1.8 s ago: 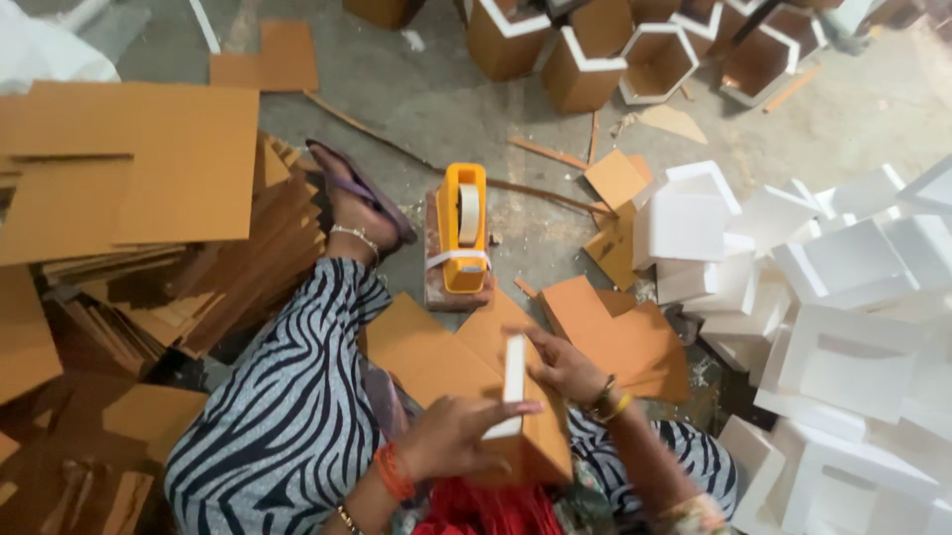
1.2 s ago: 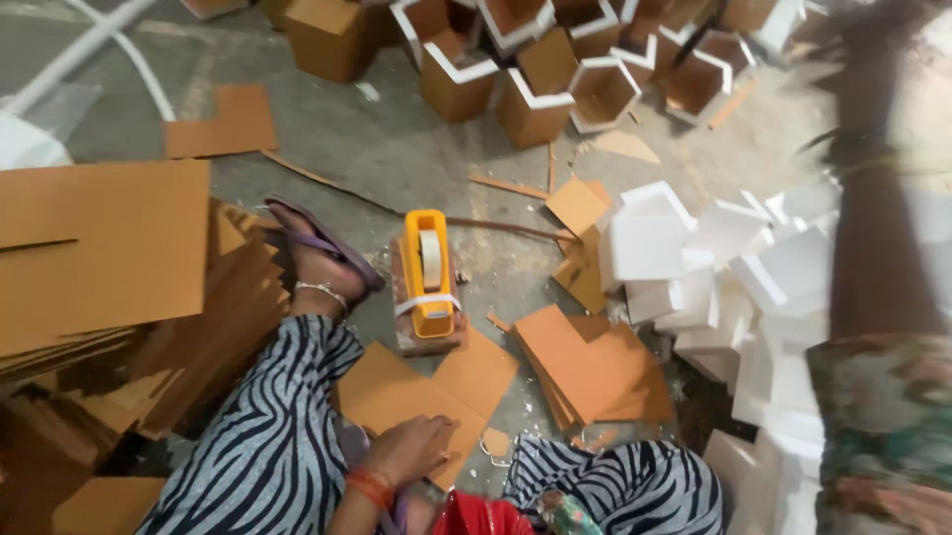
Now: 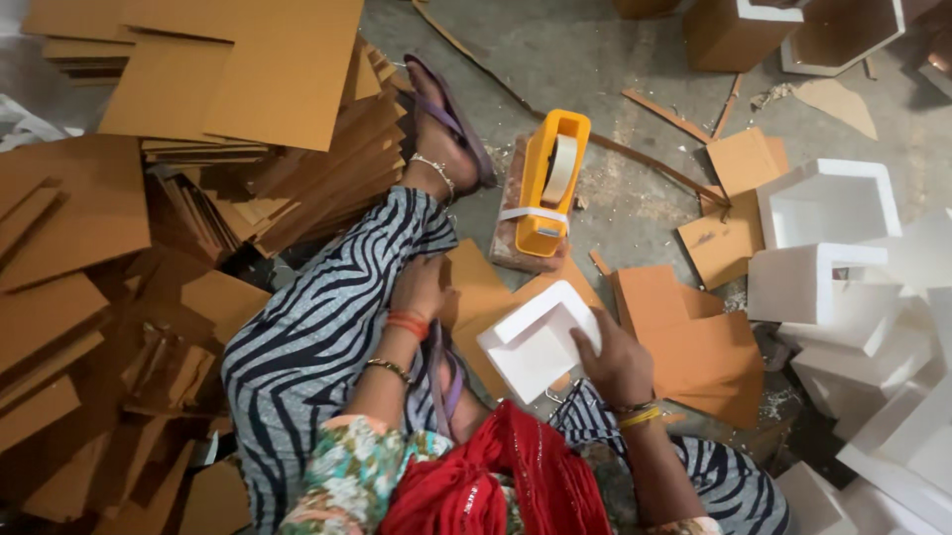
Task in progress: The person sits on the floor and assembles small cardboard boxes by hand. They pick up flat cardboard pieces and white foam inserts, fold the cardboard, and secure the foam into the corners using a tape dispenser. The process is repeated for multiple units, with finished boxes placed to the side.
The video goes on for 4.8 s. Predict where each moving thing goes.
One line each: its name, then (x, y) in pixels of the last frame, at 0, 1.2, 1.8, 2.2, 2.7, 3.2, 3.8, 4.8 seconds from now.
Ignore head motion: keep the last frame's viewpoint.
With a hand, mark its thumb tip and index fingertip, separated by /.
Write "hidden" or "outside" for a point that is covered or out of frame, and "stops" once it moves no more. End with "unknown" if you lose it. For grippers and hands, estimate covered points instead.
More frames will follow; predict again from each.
white foam corner insert: (538, 339) (520, 346) (518, 351) (505, 349) (517, 320) (544, 330) (525, 347) (513, 302)
small orange L-shaped cardboard sheet: (681, 339) (681, 339) (688, 325) (512, 340) (501, 382) (523, 362) (510, 385) (506, 344)
tan L-shaped cardboard cover: (491, 305) (491, 305) (491, 305) (491, 305) (491, 305) (491, 305) (571, 318) (531, 332)
left hand: (461, 294)/(448, 266) (507, 331)/(514, 283) (509, 333)/(521, 285) (503, 316)/(515, 286) (514, 321)/(525, 289) (522, 334)/(530, 285) (490, 340)/(514, 298) (489, 314)/(493, 261)
right hand: (573, 331)/(593, 310) (616, 324)/(634, 289) (617, 326)/(663, 287) (512, 399)/(515, 343) (537, 414)/(516, 379) (504, 419)/(508, 360) (617, 307)/(626, 299) (552, 304)/(541, 308)

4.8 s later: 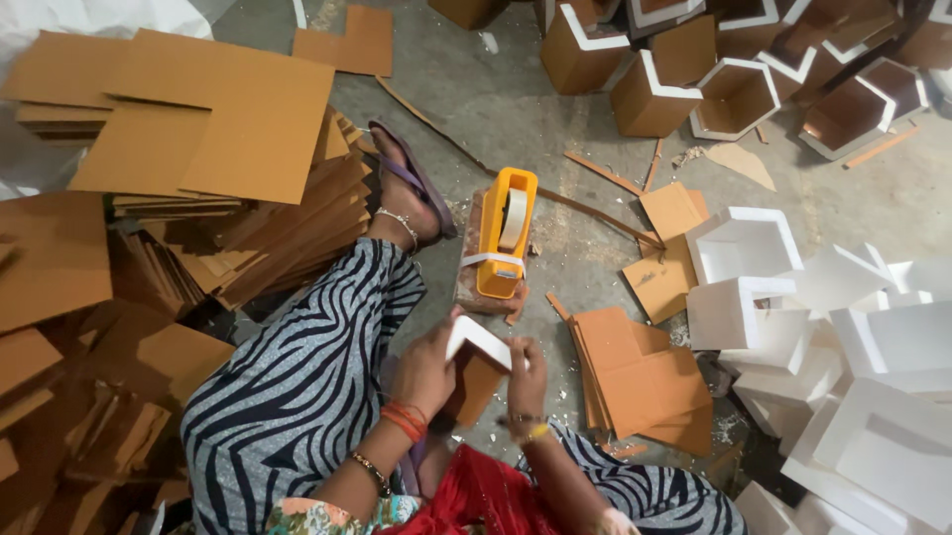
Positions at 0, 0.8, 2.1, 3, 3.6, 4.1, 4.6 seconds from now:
white foam corner insert: (479, 343) (492, 332) (531, 379) (485, 337) (496, 331) (497, 322) (506, 331)
small orange L-shaped cardboard sheet: (474, 385) (482, 377) (502, 398) (478, 391) (471, 378) (476, 373) (483, 378)
tan L-shaped cardboard cover: (498, 372) hidden (516, 353) hidden hidden hidden hidden
left hand: (457, 357)/(457, 304) (488, 325)/(494, 311) (507, 372)/(530, 365) (492, 341)/(481, 303) (485, 337)/(492, 314) (481, 328)/(494, 304) (483, 332)/(498, 313)
right hand: (517, 342)/(506, 347) (520, 256)/(525, 270) (538, 359)/(526, 354) (500, 350)/(495, 316) (512, 269)/(521, 282) (492, 346)/(512, 338) (512, 300)/(507, 302)

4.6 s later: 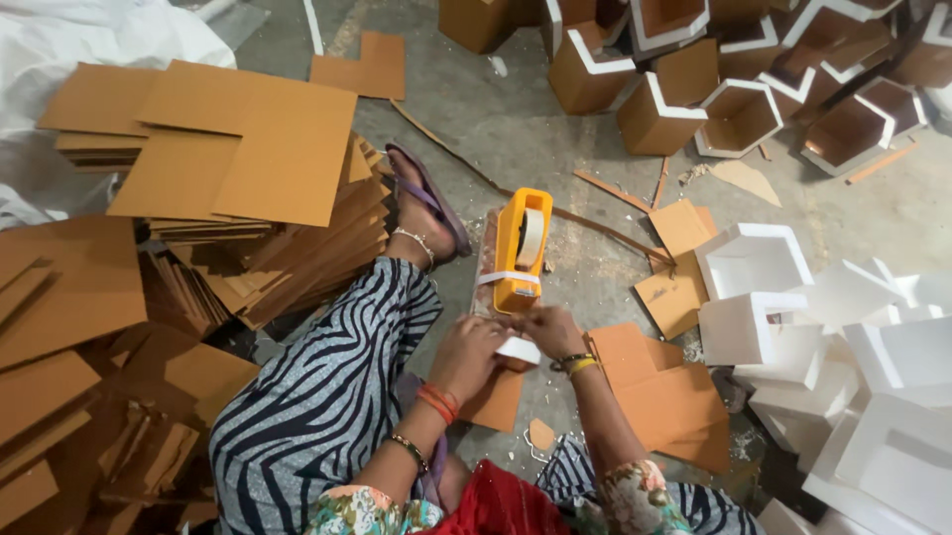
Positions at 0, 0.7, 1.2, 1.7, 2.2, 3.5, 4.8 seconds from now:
white foam corner insert: (516, 351) (506, 329) (514, 351) (508, 342) (513, 345) (531, 361) (490, 354)
small orange L-shaped cardboard sheet: (495, 398) (504, 367) (491, 400) (494, 390) (499, 396) (505, 395) hidden
tan L-shaped cardboard cover: hidden (502, 308) hidden hidden hidden (559, 406) (527, 384)
left hand: (496, 352)/(510, 332) (487, 354)/(478, 327) (505, 353)/(511, 331) (507, 349)/(506, 330) (502, 349)/(505, 334) (489, 346)/(470, 316) (510, 358)/(495, 332)
right hand: (520, 319)/(515, 321) (529, 368)/(547, 345) (541, 315)/(540, 309) (532, 340)/(539, 359) (514, 362)/(538, 346) (570, 364)/(558, 353) (508, 366)/(529, 335)

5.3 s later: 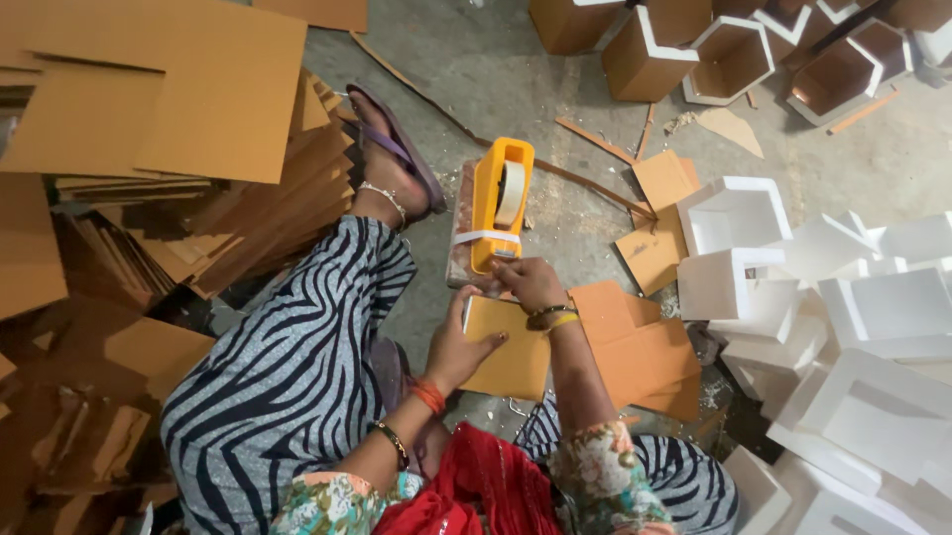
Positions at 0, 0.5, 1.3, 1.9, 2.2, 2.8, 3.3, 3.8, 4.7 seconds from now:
white foam corner insert: (469, 312) (510, 352) (506, 336) hidden hidden hidden hidden hidden hidden
tan L-shaped cardboard cover: (506, 349) (523, 401) (507, 405) hidden hidden hidden hidden hidden hidden
tan L-shaped cardboard sheet: (201, 71) (201, 71) (201, 71) (201, 71) (201, 71) outside outside (253, 157) outside
bunch of L-shaped cardboard sheets: (82, 111) (82, 111) (82, 111) (82, 111) (68, 82) (111, 61) (153, 100) (61, 65) (176, 137)
left hand: (505, 336)/(476, 290) (520, 428)/(540, 365) (525, 397)/(527, 353) (250, 145)/(250, 141) (141, 141)/(109, 172) (200, 163)/(165, 157) (225, 215)/(183, 209) (188, 194)/(203, 170) (217, 210)/(213, 195)
right hand: (496, 267)/(496, 282) (528, 363)/(532, 325) (550, 341)/(550, 314) (532, 238)/(521, 205) (469, 102)/(470, 57) (392, 142)/(383, 111) (367, 46)/outside (324, 7)/outside (388, 92)/(390, 61)

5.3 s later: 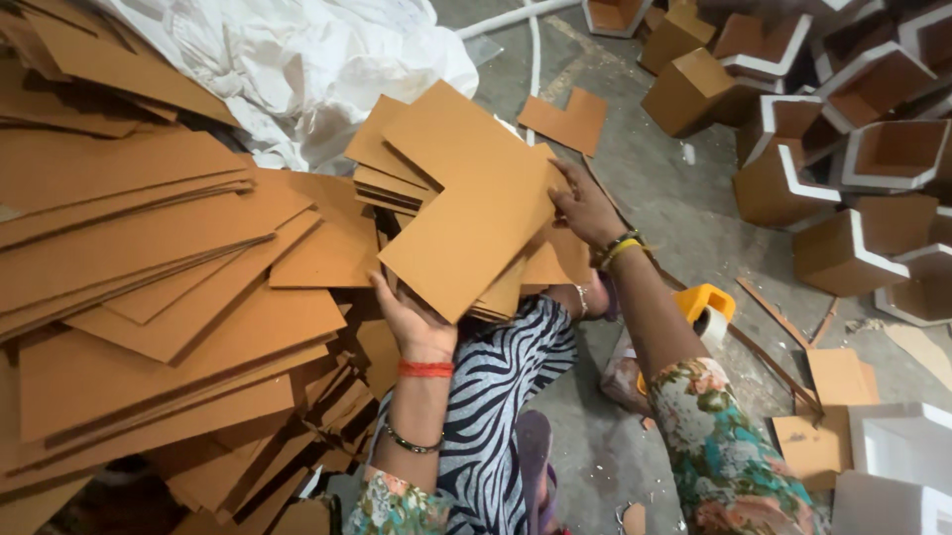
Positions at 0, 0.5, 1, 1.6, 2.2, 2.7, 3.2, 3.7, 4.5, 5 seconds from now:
tan L-shaped cardboard sheet: (473, 201) (472, 206) (474, 196) (576, 211) (744, 446) hidden hidden hidden hidden hidden
bunch of L-shaped cardboard sheets: (446, 208) (458, 218) (459, 209) (561, 174) (718, 412) outside (664, 502) (654, 508) (624, 517) (610, 477)
left hand: (375, 274)/(408, 248) (444, 270)/(425, 256) (445, 271)/(436, 260) (515, 310)/(448, 262) (614, 479)/(611, 457) (576, 494)/(601, 461) (540, 467)/(563, 390) (549, 469)/(568, 388) (568, 466)/(539, 436) (552, 419)/(537, 401)
right hand: (549, 193)/(548, 166) (528, 205)/(571, 185) (509, 213)/(514, 226) (597, 256)/(572, 238) (752, 519)/(724, 467) outside outside/(722, 489) outside/(708, 484) outside (624, 500)/(610, 496)

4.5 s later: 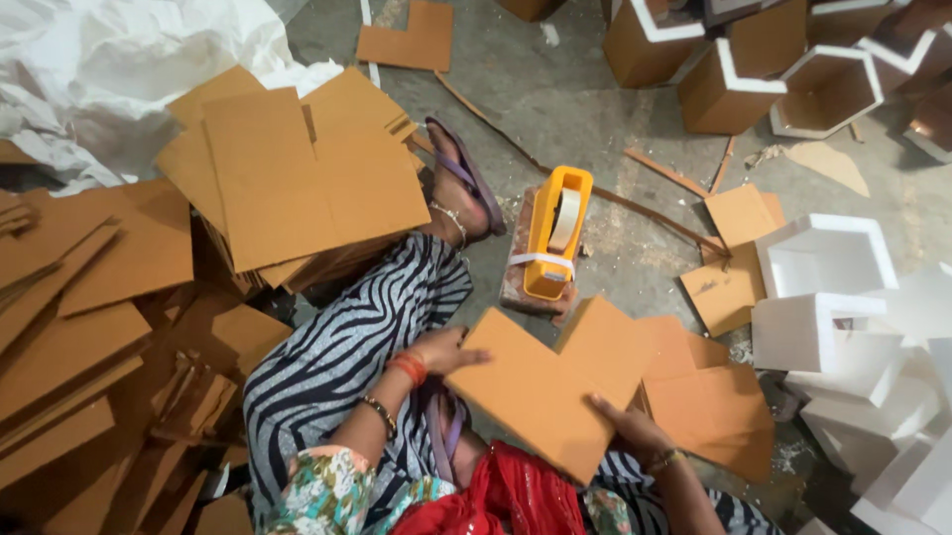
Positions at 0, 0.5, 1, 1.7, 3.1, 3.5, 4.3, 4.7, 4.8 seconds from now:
bunch of L-shaped cardboard sheets: (553, 386) (540, 357) (534, 363) stops
bunch of L-shaped cardboard sheets: (297, 178) (297, 178) (297, 178) (297, 164) (455, 184) (611, 351) (571, 365) (632, 365) (556, 370)
left hand: (491, 360)/(469, 343) (475, 323)/(462, 312) (444, 269)/(435, 249) (252, 250)/(234, 244) (464, 283)/(456, 254) (491, 359)/(499, 299) (477, 311)/(500, 294) (483, 326)/(483, 294) (482, 336)/(474, 315)
right hand: (594, 394)/(587, 404) (570, 372)/(563, 373) (585, 417)/(590, 425) (406, 203)/(409, 205) (539, 234)/(523, 224) (644, 389)/(647, 365) (607, 399)/(592, 388) (610, 410)/(607, 393) (594, 404)/(584, 402)

